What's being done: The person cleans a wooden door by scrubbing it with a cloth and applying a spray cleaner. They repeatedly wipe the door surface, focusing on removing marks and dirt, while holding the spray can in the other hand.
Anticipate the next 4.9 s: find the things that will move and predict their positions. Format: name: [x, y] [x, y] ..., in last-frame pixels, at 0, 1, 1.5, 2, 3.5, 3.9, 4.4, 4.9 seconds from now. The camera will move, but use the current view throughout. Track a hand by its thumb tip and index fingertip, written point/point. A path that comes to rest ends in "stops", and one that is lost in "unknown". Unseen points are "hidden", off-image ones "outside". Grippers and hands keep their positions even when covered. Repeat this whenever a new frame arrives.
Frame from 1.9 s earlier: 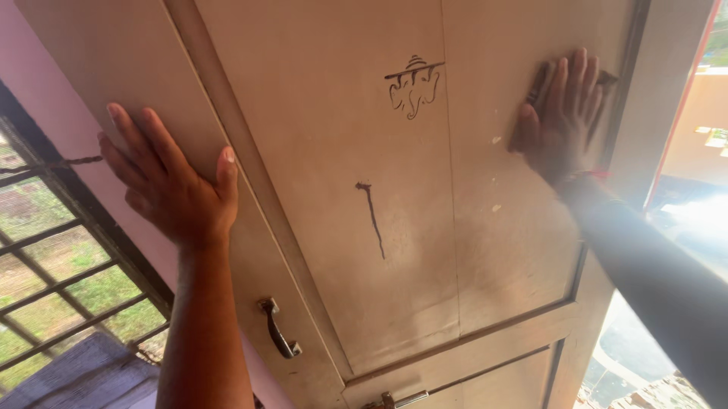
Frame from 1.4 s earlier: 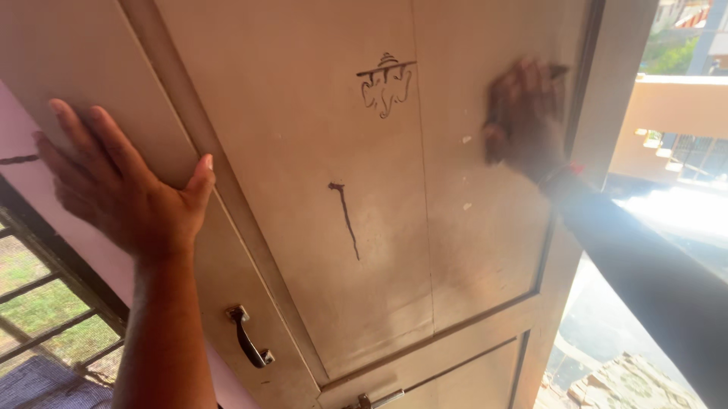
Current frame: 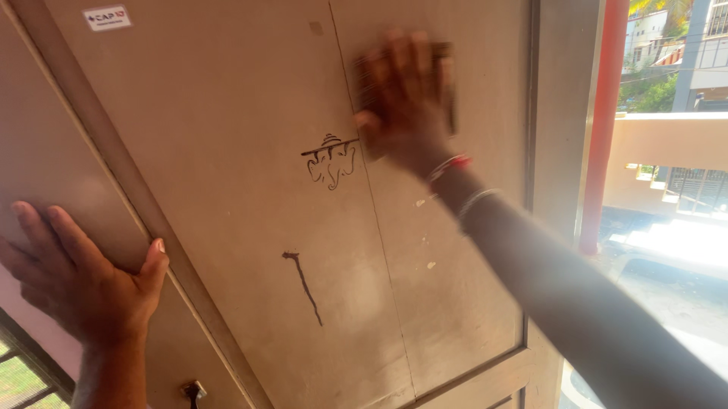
folded brown cloth: [407, 95] [382, 232] [342, 148] [459, 118] [428, 215] [405, 121] [469, 175] [542, 91]
left hand: [160, 243]/[53, 214] [164, 251]/[66, 221] [174, 249]/[73, 222] [165, 254]/[73, 225] [162, 257]/[71, 229] [162, 260]/[73, 231] [169, 257]/[83, 234] [416, 148]/[394, 101]
right hand: [358, 117]/[378, 57] [358, 275]/[337, 239] [304, 185]/[304, 132] [419, 121]/[434, 74] [394, 237]/[397, 196] [371, 126]/[390, 82] [453, 179]/[459, 148] [508, 89]/[526, 46]

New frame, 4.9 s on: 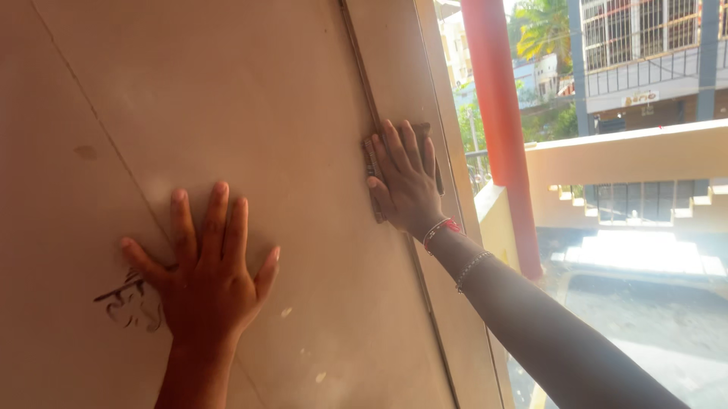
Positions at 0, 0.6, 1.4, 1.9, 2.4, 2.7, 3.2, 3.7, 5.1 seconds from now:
folded brown cloth: [403, 170] [410, 154] outside outside outside outside outside outside hidden
left hand: [273, 249]/[236, 205] [295, 201]/[254, 157] outside outside outside outside outside outside outside
right hand: [369, 172]/[378, 129] [380, 164]/[389, 117] outside outside outside outside [103, 21]/outside [28, 27]/outside unknown

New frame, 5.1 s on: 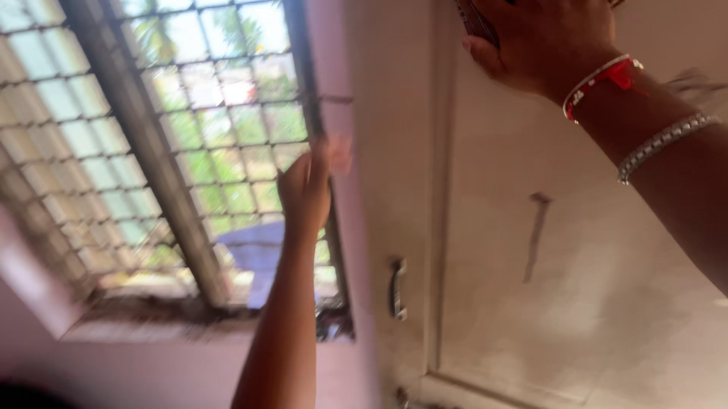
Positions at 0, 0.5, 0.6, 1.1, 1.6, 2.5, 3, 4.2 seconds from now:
folded brown cloth: hidden hidden hidden [504, 36] outside outside outside outside
black spray can with red nozzle: hidden [315, 320] [315, 320] [295, 272] outside outside outside outside
left hand: [320, 152]/[335, 151] [330, 323]/[289, 308] [333, 323]/[294, 306] [311, 274]/[272, 258] outside outside outside outside

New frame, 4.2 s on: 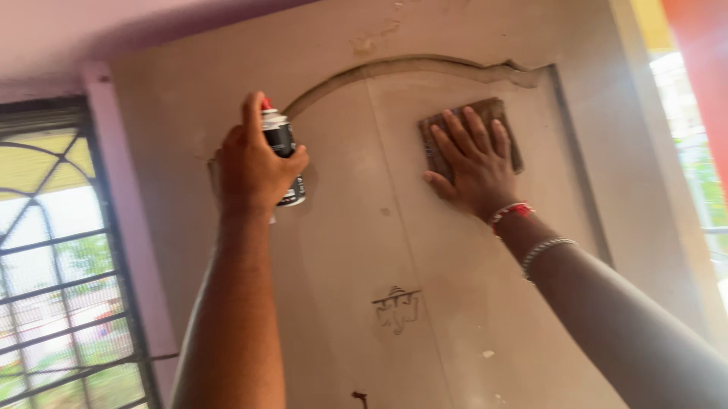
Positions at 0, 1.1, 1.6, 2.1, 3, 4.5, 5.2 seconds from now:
folded brown cloth: [470, 143] [487, 168] [479, 161] [420, 119] [453, 141] [463, 150] [466, 153]
black spray can with red nozzle: [281, 156] [319, 156] [261, 175] [195, 212] [150, 225] [203, 205] [224, 200]
left hand: [298, 151]/[253, 90] [330, 153]/[291, 95] [275, 175]/[238, 121] [216, 208]/[160, 144] [173, 215]/[105, 161] [222, 197]/[167, 145] [243, 190]/[197, 147]
right hand: [427, 175]/[437, 127] [447, 197]/[459, 150] [438, 189]/[451, 144] [375, 155]/[390, 101] [412, 184]/[418, 134] [420, 193]/[429, 141] [425, 198]/[433, 146]

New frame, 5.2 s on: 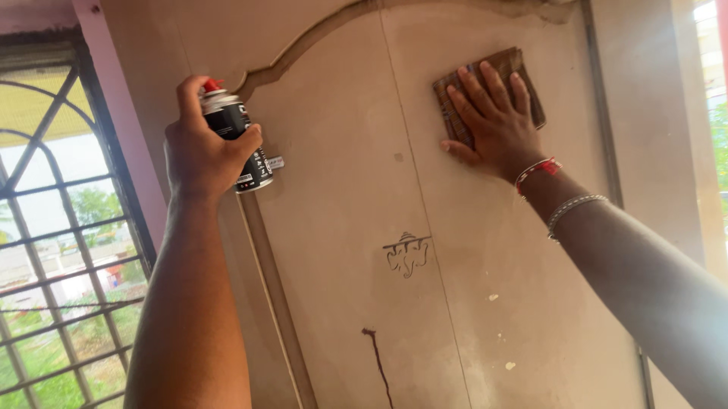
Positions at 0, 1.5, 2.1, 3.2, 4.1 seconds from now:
folded brown cloth: [488, 97] [488, 98] [490, 98] [527, 66] [531, 73]
black spray can with red nozzle: [237, 139] [245, 131] [246, 144] [248, 157] [206, 139]
left hand: [255, 130]/[207, 80] [257, 117]/[223, 76] [258, 131]/[209, 81] [261, 141]/[214, 91] [224, 126]/[171, 77]
right hand: [442, 144]/[453, 89] [443, 142]/[455, 89] [444, 142]/[456, 87] [490, 85]/[497, 40] [495, 75]/[512, 31]

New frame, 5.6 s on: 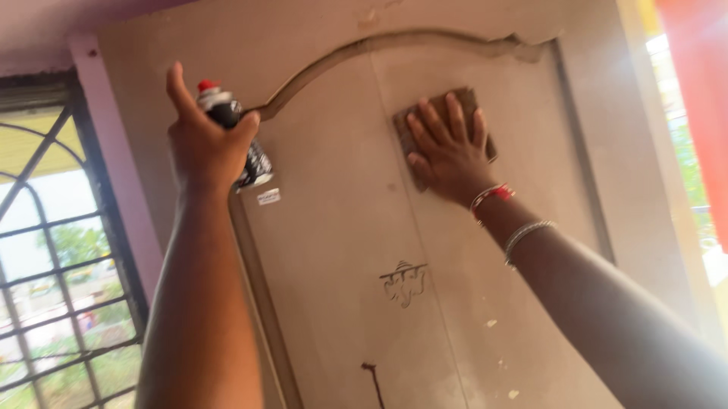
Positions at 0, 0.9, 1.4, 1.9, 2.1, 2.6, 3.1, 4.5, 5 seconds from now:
folded brown cloth: [445, 136] [492, 150] [323, 144] [469, 113] [509, 108] [522, 113] [503, 120] [504, 127] [456, 134]
black spray can with red nozzle: [235, 139] [204, 147] [230, 298] [237, 204] [237, 193] [234, 194] [231, 195] hidden hidden
left hand: [252, 118]/[176, 62] [226, 133]/[181, 93] [243, 277]/[196, 242] [255, 183]/[218, 174] [251, 172]/[216, 167] stops
right hand: [412, 158]/[412, 118] [461, 175]/[458, 136] [299, 176]/[278, 148] [437, 131]/[440, 92] [471, 115]/[486, 76] [484, 123]/[493, 84] [469, 134]/[474, 92] [469, 144]/[474, 102] [424, 152]/[427, 111]

